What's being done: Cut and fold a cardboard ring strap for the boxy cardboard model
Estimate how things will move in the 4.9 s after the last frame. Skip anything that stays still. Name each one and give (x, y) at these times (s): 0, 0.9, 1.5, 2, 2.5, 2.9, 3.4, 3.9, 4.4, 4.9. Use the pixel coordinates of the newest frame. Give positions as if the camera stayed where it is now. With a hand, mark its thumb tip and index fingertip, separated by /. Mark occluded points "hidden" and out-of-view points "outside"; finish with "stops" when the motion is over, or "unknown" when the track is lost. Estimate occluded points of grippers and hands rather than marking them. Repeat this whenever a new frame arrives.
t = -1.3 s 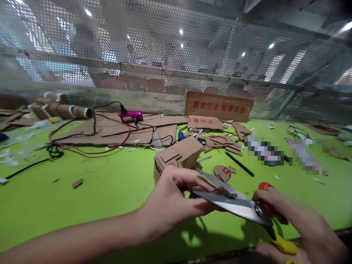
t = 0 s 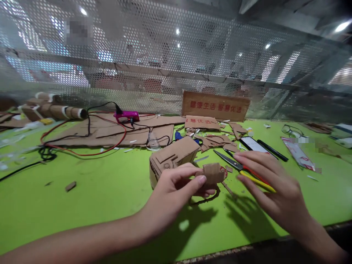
scissors with red and yellow handles: (241, 168) (250, 169) stops
cardboard ring with folded tab: (208, 186) (207, 209) (202, 196) (197, 166) (199, 162) (199, 160) (195, 160) (188, 155) (183, 151) (184, 152)
boxy cardboard camera model: (173, 159) (173, 159) (173, 159) (173, 159) (165, 167) (165, 166) (165, 165) (165, 162) stops
left hand: (214, 178)/(215, 183) (207, 176)/(193, 176) (207, 184)/(198, 196) (184, 148)/(189, 151) (184, 146)/(184, 148) (181, 146)/(185, 152) (182, 147)/(181, 150) stops
right hand: (240, 173)/(233, 158) (209, 178)/(204, 171) (199, 191)/(198, 167) (189, 151)/(189, 156) (185, 148)/(192, 151) (184, 147)/(190, 150) (183, 144)/(189, 144) (189, 146)/(192, 153) (188, 146)/(188, 148) (188, 146)/(190, 151)

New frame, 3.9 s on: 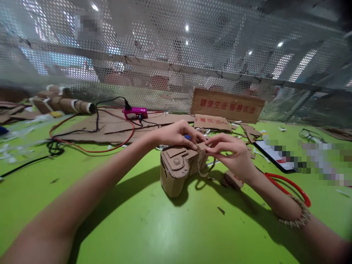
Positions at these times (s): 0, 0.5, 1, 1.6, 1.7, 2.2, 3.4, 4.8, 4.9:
scissors with red and yellow handles: (266, 177) (266, 177) (266, 177) (266, 177) (266, 177) (266, 177) (304, 204) (271, 212) (271, 212)
cardboard ring with folded tab: (205, 160) (199, 155) (200, 155) (220, 155) (226, 151) (246, 213) (259, 216) (264, 238) (266, 239)
boxy cardboard camera model: (181, 167) (181, 166) (181, 166) (190, 169) stops
left hand: (197, 149)/(197, 152) (197, 149)/(197, 152) (198, 149)/(197, 152) (207, 151)/(215, 138) (215, 150)/(222, 135) (243, 167)/(229, 182) (254, 180)/(247, 182) (254, 196)/(247, 201) (255, 196)/(250, 201)
right hand: (206, 150)/(210, 157) (204, 149)/(205, 152) (205, 150)/(207, 155) (217, 145)/(214, 139) (219, 145)/(218, 138) (251, 170)/(239, 170) (293, 201)/(294, 189) (264, 222)/(268, 201) (265, 222)/(268, 204)

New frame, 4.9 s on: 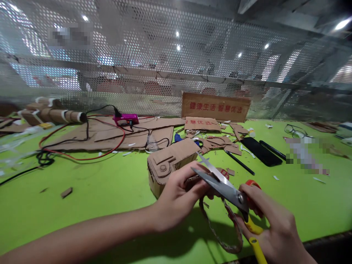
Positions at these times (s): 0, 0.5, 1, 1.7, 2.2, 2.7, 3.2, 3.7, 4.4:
scissors with red and yellow handles: (241, 199) (263, 183) (276, 191) (244, 197) (240, 197) (234, 196) (235, 198) (233, 193) (251, 184)
cardboard ring with folded tab: (220, 216) (213, 193) (212, 141) (183, 155) (177, 157) (179, 162) (180, 162) (184, 167) (181, 155)
left hand: (213, 183)/(215, 188) (212, 168)/(217, 173) (203, 154)/(189, 159) (209, 167)/(207, 168) (205, 164)/(205, 169) (204, 165)/(207, 174) (207, 166)/(210, 173) (207, 174)/(207, 182) (203, 158)/(200, 158)
right hand: (237, 208)/(239, 192) (246, 192)/(255, 174) (258, 199)/(268, 181) (230, 213)/(242, 192) (226, 216)/(237, 195) (227, 214)/(232, 191) (230, 210)/(235, 198) (220, 219)/(228, 178) (248, 195)/(251, 185)

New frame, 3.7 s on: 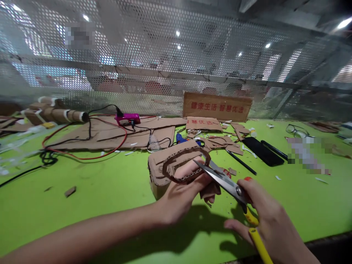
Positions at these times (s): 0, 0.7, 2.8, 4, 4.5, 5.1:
scissors with red and yellow handles: (239, 192) (254, 183) (234, 158) stops
cardboard ring with folded tab: (187, 166) (184, 155) (138, 136) (206, 171) (202, 174) (193, 171)
boxy cardboard camera model: (171, 166) (171, 166) (171, 166) (171, 166) (165, 153) (168, 162)
left hand: (211, 174)/(210, 182) (206, 158)/(203, 158) (169, 147)/(164, 154) (205, 154)/(199, 161) (198, 151)/(203, 155) (182, 151)/(199, 156)
right hand: (223, 218)/(231, 178) (250, 195)/(252, 184) (262, 143)/(263, 144) (202, 168)/(192, 155) (199, 170)/(199, 164) (193, 167)/(196, 165)

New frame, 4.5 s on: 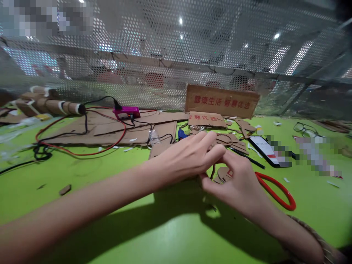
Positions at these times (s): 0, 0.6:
cardboard ring with folded tab: (209, 178) (198, 174)
boxy cardboard camera model: (168, 154) (172, 164)
left hand: (205, 152)/(210, 156) (186, 151)/(206, 158)
right hand: (206, 173)/(206, 167) (198, 169)/(202, 167)

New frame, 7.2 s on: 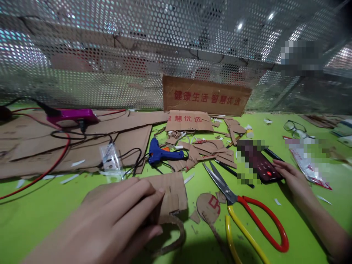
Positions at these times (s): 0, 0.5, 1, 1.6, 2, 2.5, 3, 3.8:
cardboard ring with folded tab: hidden hidden (160, 238) (147, 257) (149, 241) (148, 226) (147, 231) (149, 226)
boxy cardboard camera model: (157, 197) (157, 197) (157, 197) (152, 194) stops
right hand: (273, 162)/(271, 161) (269, 164)/(269, 159) (278, 161)/(279, 159) (163, 223)/(150, 209) (160, 224)/(153, 210) (154, 222)/(151, 210) (156, 223)/(150, 208) (158, 223)/(154, 212)

